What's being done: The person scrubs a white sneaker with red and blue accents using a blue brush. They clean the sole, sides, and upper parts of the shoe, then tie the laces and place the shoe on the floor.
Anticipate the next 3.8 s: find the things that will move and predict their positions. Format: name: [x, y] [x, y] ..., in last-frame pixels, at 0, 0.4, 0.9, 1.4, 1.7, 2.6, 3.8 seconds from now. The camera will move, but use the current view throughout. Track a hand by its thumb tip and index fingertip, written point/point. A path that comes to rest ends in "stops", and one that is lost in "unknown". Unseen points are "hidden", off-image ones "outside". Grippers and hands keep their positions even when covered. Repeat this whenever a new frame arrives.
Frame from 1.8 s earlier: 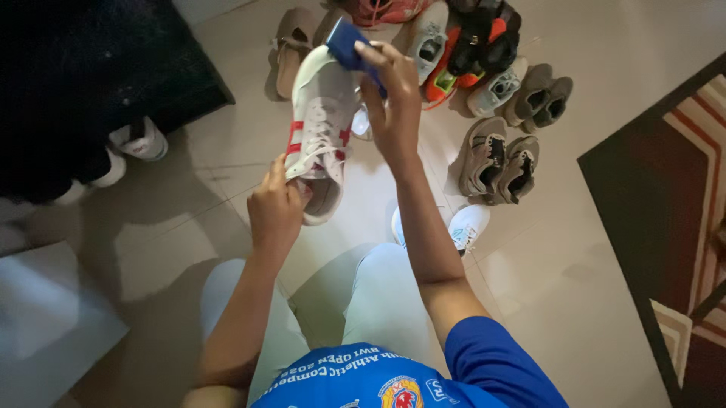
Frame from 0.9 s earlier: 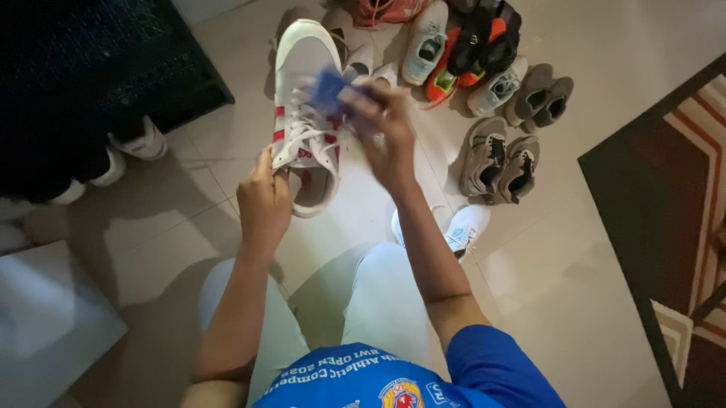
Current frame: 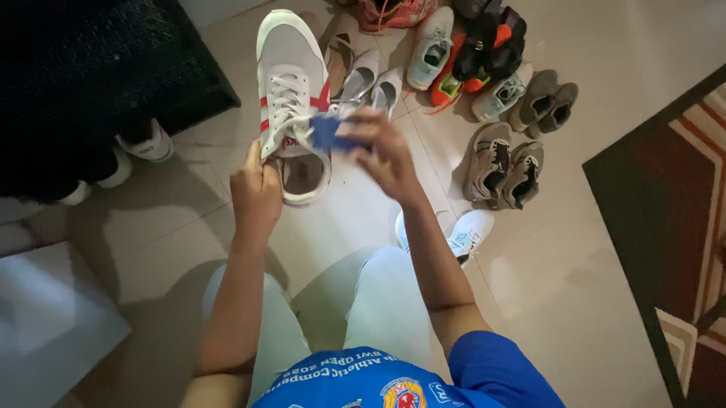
white sneaker with red and blue accents: [292, 108] [290, 107] [289, 113] [291, 122] [295, 122] [287, 120] [309, 138]
blue shoe brush: [337, 133] [349, 130] [339, 165] [340, 178] [351, 145] [344, 153] [374, 101]
left hand: [268, 161]/[272, 140] [266, 159]/[270, 142] [262, 169]/[271, 149] [265, 168]/[273, 149] [269, 169]/[275, 153] [260, 159]/[275, 143] [273, 181]/[292, 160]
right hand: [351, 156]/[346, 132] [355, 154]/[353, 130] [353, 181]/[348, 158] [354, 196]/[348, 173] [358, 168]/[358, 143] [352, 180]/[350, 157] [377, 127]/[380, 104]

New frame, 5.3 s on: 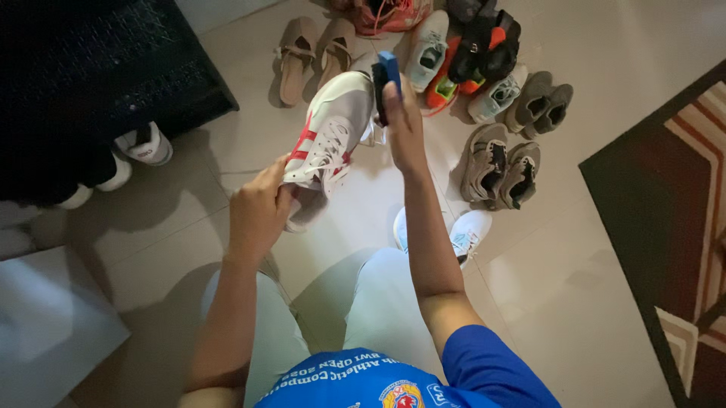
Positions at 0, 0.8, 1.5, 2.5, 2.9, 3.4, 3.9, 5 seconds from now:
white sneaker with red and blue accents: [328, 145] [297, 130] [297, 160] [300, 190] [299, 194] [291, 192] [297, 170] [283, 143]
blue shoe brush: [387, 85] [400, 137] [336, 141] [328, 147] [329, 138] [338, 112] [348, 104] [332, 132]
left hand: [286, 183]/[286, 155] [295, 137]/[249, 127] [286, 131]/[287, 139] [282, 144]/[289, 152] [328, 192]/[307, 167] [315, 181]/[305, 170] [318, 181]/[315, 171] [308, 184]/[308, 171]
right hand: [389, 94]/[385, 73] [365, 136]/[379, 133] [347, 161]/[339, 132] [341, 171]/[338, 152] [342, 162]/[337, 141] [346, 138]/[343, 117] [345, 125]/[348, 98] [341, 159]/[341, 134]

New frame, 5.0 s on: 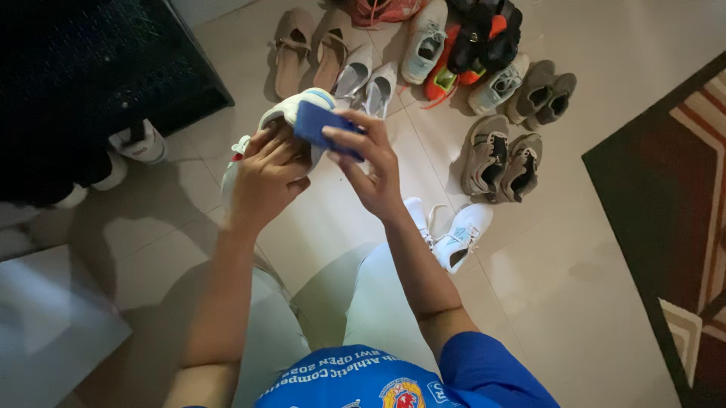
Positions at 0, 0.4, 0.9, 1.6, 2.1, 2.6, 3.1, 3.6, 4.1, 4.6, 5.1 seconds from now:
white sneaker with red and blue accents: [280, 142] [280, 141] [276, 143] [279, 149] [281, 150] [246, 133] [279, 123] [280, 94] [288, 98] [299, 99] [304, 103]
blue shoe brush: [328, 129] [337, 128] [343, 118] [361, 115] [351, 125] [340, 156] [335, 151] [328, 144] [338, 137] [342, 129] [343, 120]
left hand: [306, 182]/[306, 169] [304, 177]/[304, 167] [303, 175]/[303, 166] [308, 183]/[315, 170] [312, 181]/[318, 160] [318, 143]/[313, 139] [311, 156]/[302, 136] [308, 159]/[307, 141] [311, 172]/[312, 156] [315, 177]/[320, 161] [314, 183]/[323, 171]
right hand: [338, 157]/[337, 131] [340, 152]/[348, 122] [341, 146]/[349, 113] [373, 129]/[373, 96] [328, 149]/[353, 105] [312, 168]/[343, 137] [345, 168]/[348, 133] [334, 161]/[346, 128] [345, 159]/[344, 131] [347, 152]/[346, 122] [348, 141]/[348, 113]

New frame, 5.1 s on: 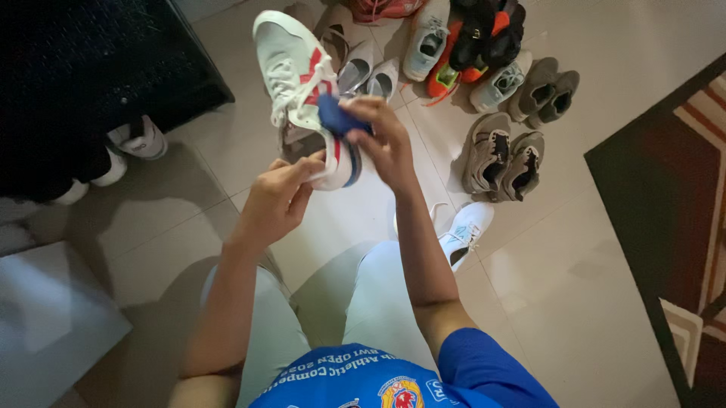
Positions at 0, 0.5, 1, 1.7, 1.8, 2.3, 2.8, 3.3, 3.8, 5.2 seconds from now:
white sneaker with red and blue accents: [303, 100] [310, 104] [312, 110] [317, 124] [315, 122] [315, 127] [319, 129] [318, 127] [324, 126] [296, 118]
blue shoe brush: [343, 117] [348, 108] [349, 99] [364, 81] [343, 115] [323, 106] [322, 111] [326, 98] [379, 91] [358, 94]
left hand: [314, 180]/[322, 168] [313, 187]/[320, 175] [319, 188]/[323, 176] [317, 194]/[333, 173] [317, 197]/[333, 174] [318, 196]/[335, 181] [316, 200]/[338, 182] [315, 200]/[336, 180] [317, 203]/[341, 182] [282, 128]/[261, 106]
right hand: [348, 138]/[348, 109] [353, 130]/[351, 101] [358, 119]/[357, 92] [356, 95]/[360, 68] [345, 128]/[342, 99] [322, 127]/[317, 97] [325, 133]/[321, 102] [328, 112]/[326, 83] [393, 79]/[375, 80] [346, 112]/[363, 89]

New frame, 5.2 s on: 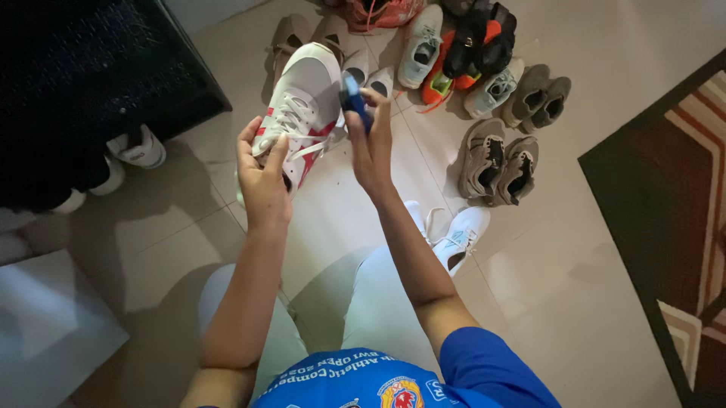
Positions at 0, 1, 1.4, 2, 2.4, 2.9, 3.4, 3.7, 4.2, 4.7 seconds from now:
white sneaker with red and blue accents: [295, 127] [287, 139] [289, 140] [286, 139] [286, 140] [291, 144] [289, 147] [286, 147] [278, 151] [278, 157]
blue shoe brush: [355, 103] [374, 85] [363, 90] [313, 141] [323, 120] [301, 143] [302, 120] [327, 97] [310, 100] [284, 129]
left hand: [281, 136]/[261, 116] [278, 148]/[259, 128] [279, 152]/[260, 130] [283, 151]/[258, 127] [289, 150]/[255, 125] [303, 160]/[253, 123] [302, 163]/[233, 129] [304, 165]/[225, 131] [305, 162]/[218, 130] [313, 172]/[236, 141]
right hand: [344, 120]/[360, 98] [365, 108]/[378, 83] [357, 112]/[365, 82] [324, 157]/[321, 132] [332, 145]/[332, 116] [309, 161]/[302, 132] [309, 147]/[300, 119] [337, 132]/[326, 103] [316, 128]/[313, 100] [293, 150]/[290, 122]

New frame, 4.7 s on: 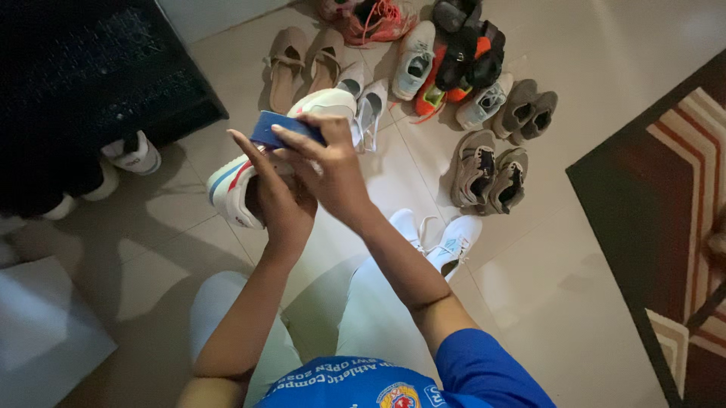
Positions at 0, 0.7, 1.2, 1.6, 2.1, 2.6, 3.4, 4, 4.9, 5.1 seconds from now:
blue shoe brush: [284, 131] [356, 76] [340, 81] [331, 79] [338, 85] [345, 100] [326, 132] [322, 160] [356, 131] [355, 129]
left hand: [311, 175]/[237, 141] [303, 175]/[241, 141] [306, 178]/[254, 142] [308, 175]/[249, 138] [307, 175]/[252, 136] [303, 173]/[242, 133] [303, 169]/[230, 129] [302, 174]/[227, 129] [296, 167]/[223, 134] [295, 171]/[229, 138]
right hand: [292, 152]/[290, 124] [348, 79]/[353, 59] [330, 88]/[333, 72] [325, 96]/[327, 78] [336, 101]/[339, 80] [342, 119]/[346, 90] [329, 159]/[329, 129] [326, 181]/[322, 155] [353, 152]/[357, 125] [354, 148]/[355, 121]

